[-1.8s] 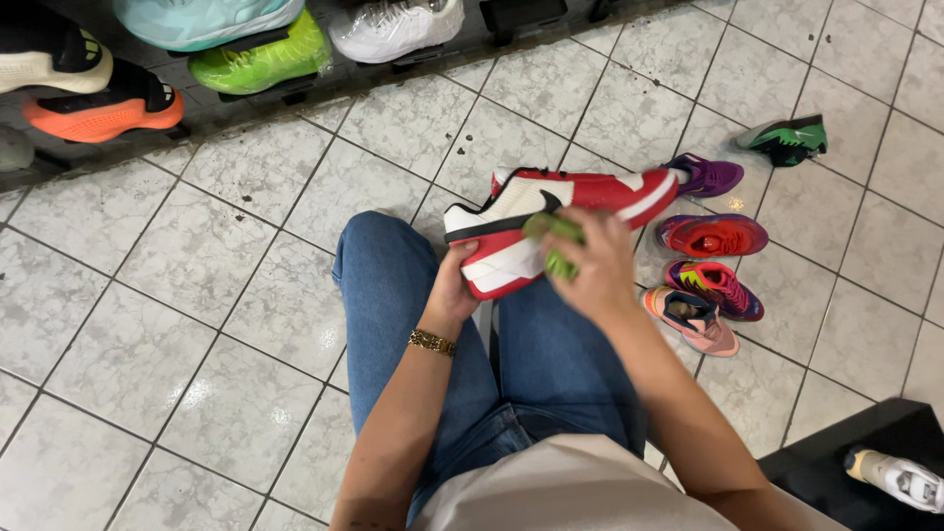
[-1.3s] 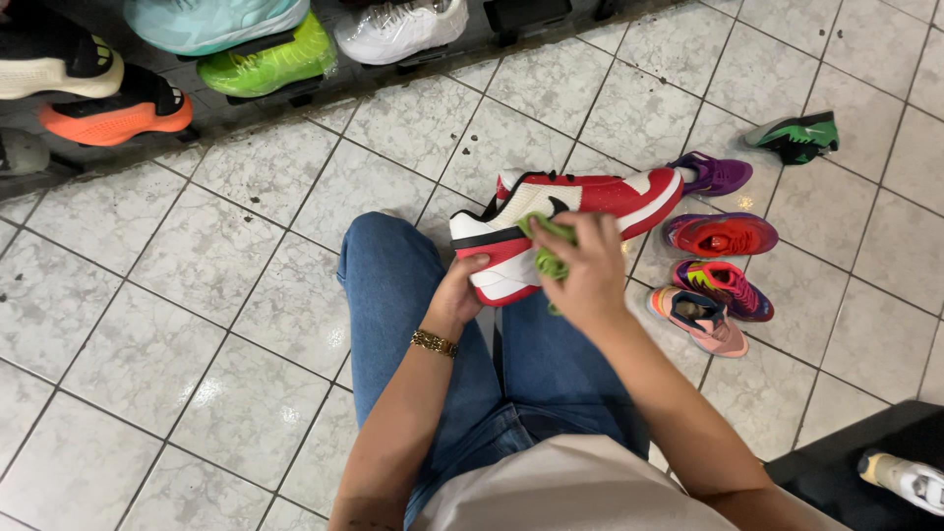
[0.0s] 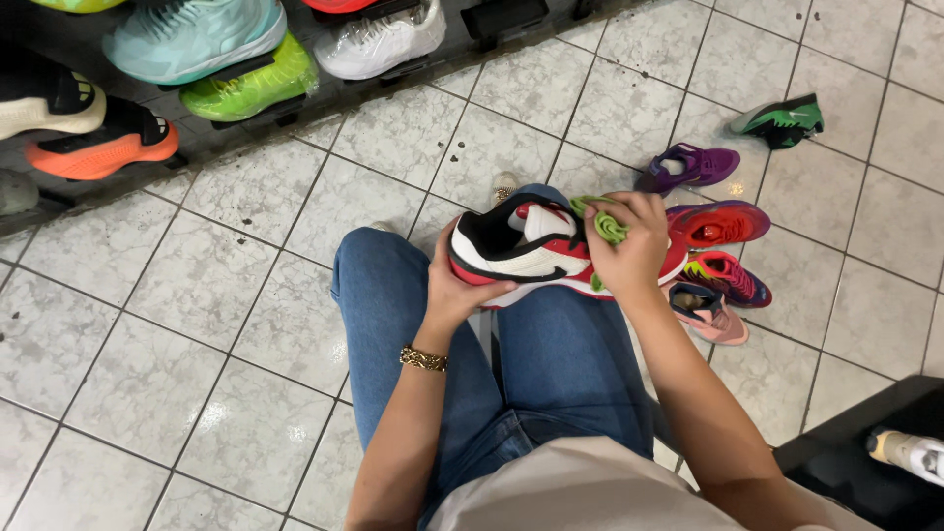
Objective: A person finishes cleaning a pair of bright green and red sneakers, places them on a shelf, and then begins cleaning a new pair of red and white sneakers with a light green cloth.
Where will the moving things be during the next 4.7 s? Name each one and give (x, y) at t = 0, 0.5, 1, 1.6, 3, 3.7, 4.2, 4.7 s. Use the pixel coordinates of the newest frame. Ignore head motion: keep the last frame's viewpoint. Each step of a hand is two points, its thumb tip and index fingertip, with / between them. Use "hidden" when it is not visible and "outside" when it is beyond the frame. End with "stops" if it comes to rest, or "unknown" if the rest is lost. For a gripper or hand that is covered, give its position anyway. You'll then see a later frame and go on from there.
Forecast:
red and white sneaker: (565, 251) (560, 237) (575, 258) (567, 245) (558, 231) (510, 235) (519, 206) (530, 225)
light green cloth: (603, 227) (589, 211) (686, 222) (530, 196) (639, 189) (583, 194) (468, 233) (492, 302)
left hand: (518, 299)/(465, 225) (516, 269)/(466, 225) (524, 319)/(481, 243) (516, 294)/(500, 235) (518, 297)/(470, 234) (448, 248)/(428, 240) (388, 234)/(440, 224) (465, 240)/(448, 235)
right hand: (593, 221)/(592, 216) (574, 205)/(586, 189) (682, 187)/(682, 194) (517, 202)/(539, 222) (617, 166)/(636, 153) (565, 185)/(585, 177) (434, 264)/(427, 232) (462, 289)/(481, 322)

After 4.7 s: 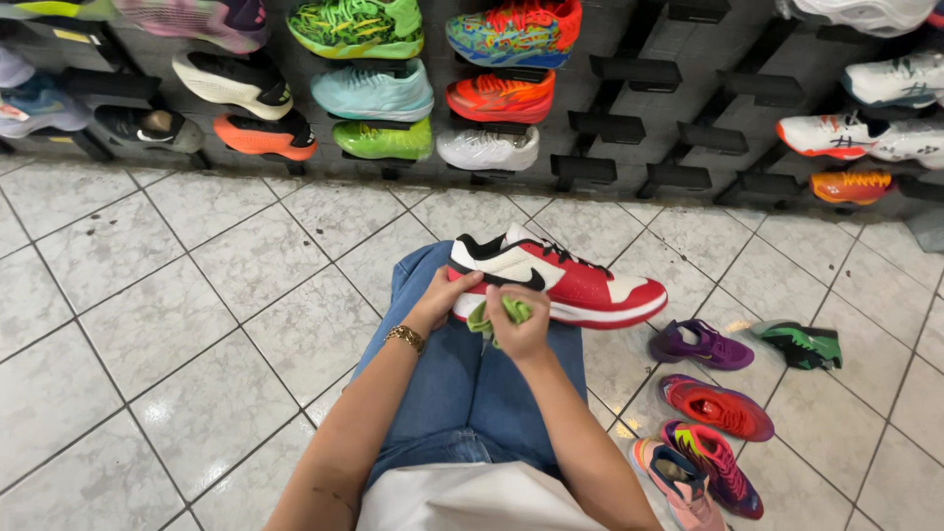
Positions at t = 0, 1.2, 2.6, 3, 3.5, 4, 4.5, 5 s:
red and white sneaker: (552, 283) (560, 304) (560, 300) stops
light green cloth: (500, 313) (693, 299) (558, 266) (500, 284) (656, 261) (498, 300) (589, 259) (573, 295)
left hand: (498, 269)/(485, 268) (501, 327)/(497, 283) (507, 356)/(483, 258) (508, 360)/(480, 254) (510, 354)/(483, 263) (506, 353)/(483, 266) (508, 340)/(480, 265) (506, 347)/(481, 268)
right hand: (482, 292)/(484, 327) (697, 267)/(698, 293) (544, 295)/(547, 284) (478, 320)/(474, 303) (636, 257)/(636, 241) (489, 324)/(497, 314) (570, 273)/(575, 276) (553, 306)/(567, 315)

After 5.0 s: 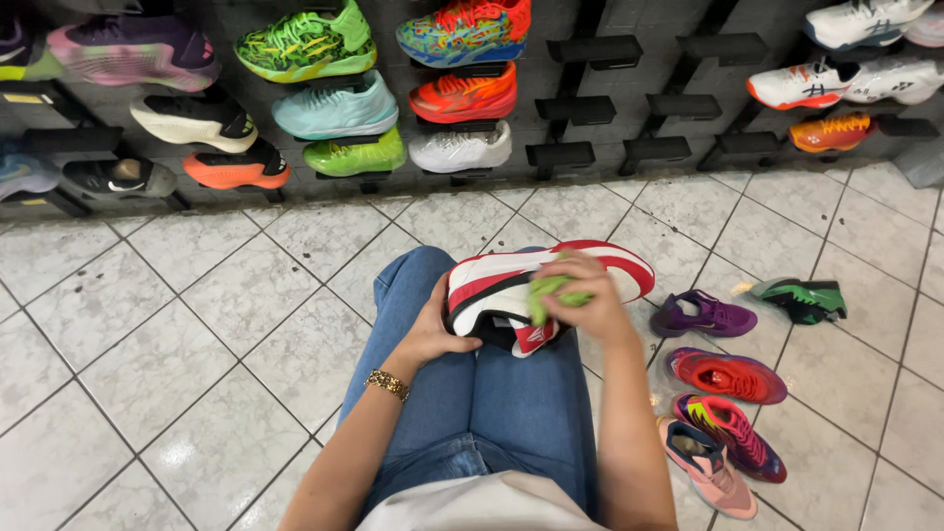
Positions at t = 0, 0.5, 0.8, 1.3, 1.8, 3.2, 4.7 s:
red and white sneaker: (544, 292) (550, 294) (548, 295) (548, 296) (551, 273) (562, 280) (537, 318)
light green cloth: (553, 294) (469, 297) (532, 258) (661, 271) (676, 269) (497, 271) (578, 283)
left hand: (494, 355)/(461, 276) (494, 361)/(463, 269) (495, 362)/(464, 272) (491, 364)/(463, 267) (491, 303)/(455, 225) (512, 323)/(499, 255) (554, 296)/(548, 268)
right hand: (535, 307)/(550, 314) (451, 329)/(454, 313) (517, 279)/(519, 275) (651, 253)/(659, 266) (687, 249)/(683, 247) (486, 289)/(493, 276) (585, 281)/(587, 267)

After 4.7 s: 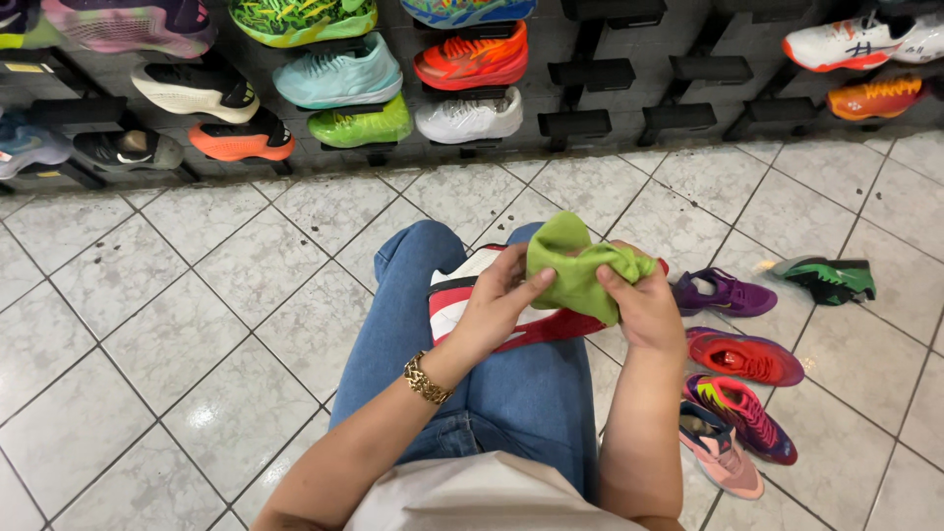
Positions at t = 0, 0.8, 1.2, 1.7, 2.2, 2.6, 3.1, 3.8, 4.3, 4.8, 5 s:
red and white sneaker: (540, 310) (540, 310) (541, 293) (541, 270) (542, 248) (536, 250) (537, 250) (537, 252) (548, 261) (552, 269) (563, 291)
light green cloth: (581, 268) (640, 260) (697, 235) (651, 248) (554, 291) (555, 286) (544, 309) (592, 256) (542, 247) (635, 241) (665, 255)
left hand: (555, 283)/(550, 252) (506, 262)/(484, 254) (466, 274)/(442, 293) (502, 275)/(467, 254) (516, 249)/(469, 244) (505, 254)/(462, 253) (493, 261)/(458, 263) (496, 268)/(459, 254) (520, 309)/(471, 244) (512, 316)/(478, 254) (513, 340)/(492, 254)
right hand: (590, 267)/(592, 252) (685, 233)/(628, 225) (707, 224)/(716, 220) (660, 264)/(666, 233) (556, 308)/(560, 284) (552, 297)/(560, 277) (537, 309)/(543, 283) (599, 276)/(596, 254) (541, 274)/(553, 245) (640, 248)/(650, 219) (662, 241)/(685, 235)

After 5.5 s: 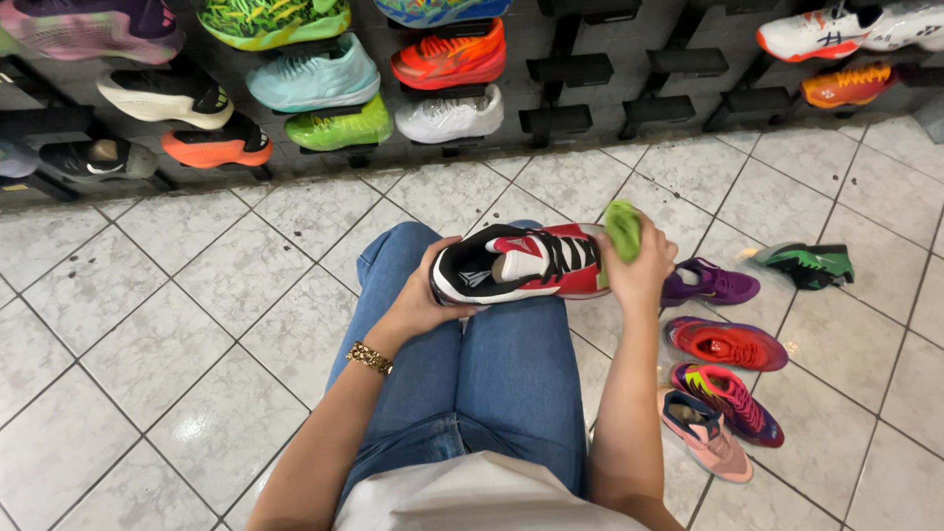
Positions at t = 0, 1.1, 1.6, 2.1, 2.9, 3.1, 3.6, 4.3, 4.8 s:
light green cloth: (621, 232) (554, 225) (491, 255) (648, 234) (507, 247) (454, 286) (582, 237) (609, 248) (457, 279)
left hand: (479, 321)/(463, 242) (484, 309)/(456, 258) (487, 307)/(464, 264) (484, 318)/(458, 260) (466, 351)/(425, 243) (470, 351)/(419, 248) (474, 359)/(445, 244) stops
right hand: (606, 236)/(632, 212) (559, 250)/(567, 220) (510, 274)/(491, 250) (642, 224)/(676, 209) (514, 267)/(504, 241) (471, 302)/(445, 288) (598, 268)/(567, 238) (627, 274)/(597, 254) (488, 293)/(453, 287)

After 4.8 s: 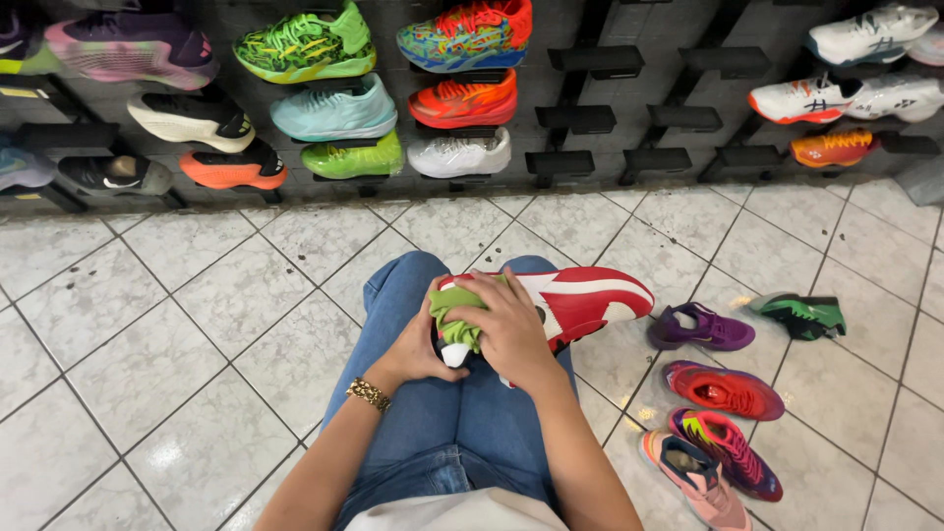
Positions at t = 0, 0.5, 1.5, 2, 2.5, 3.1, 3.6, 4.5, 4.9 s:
red and white sneaker: (541, 314) (529, 301) (529, 305) (535, 304) (533, 300) (530, 302) (527, 301) (535, 302) (504, 265)
light green cloth: (460, 313) (627, 277) (607, 270) (479, 310) (556, 269) (611, 266) (557, 283) (561, 265) (638, 256)
left hand: (471, 389)/(450, 282) (474, 372)/(442, 279) (485, 371)/(450, 280) (468, 366)/(456, 288) (468, 357)/(456, 285) (468, 358)/(452, 281) (466, 358)/(448, 283) (486, 363)/(474, 286) (436, 270)/(425, 274)
right hand: (489, 328)/(456, 320) (630, 299)/(619, 273) (618, 296)/(597, 269) (518, 329)/(474, 322) (566, 293)/(548, 274) (619, 292)/(599, 268) (570, 295)/(550, 292) (564, 287)/(557, 262) (631, 286)/(640, 246)

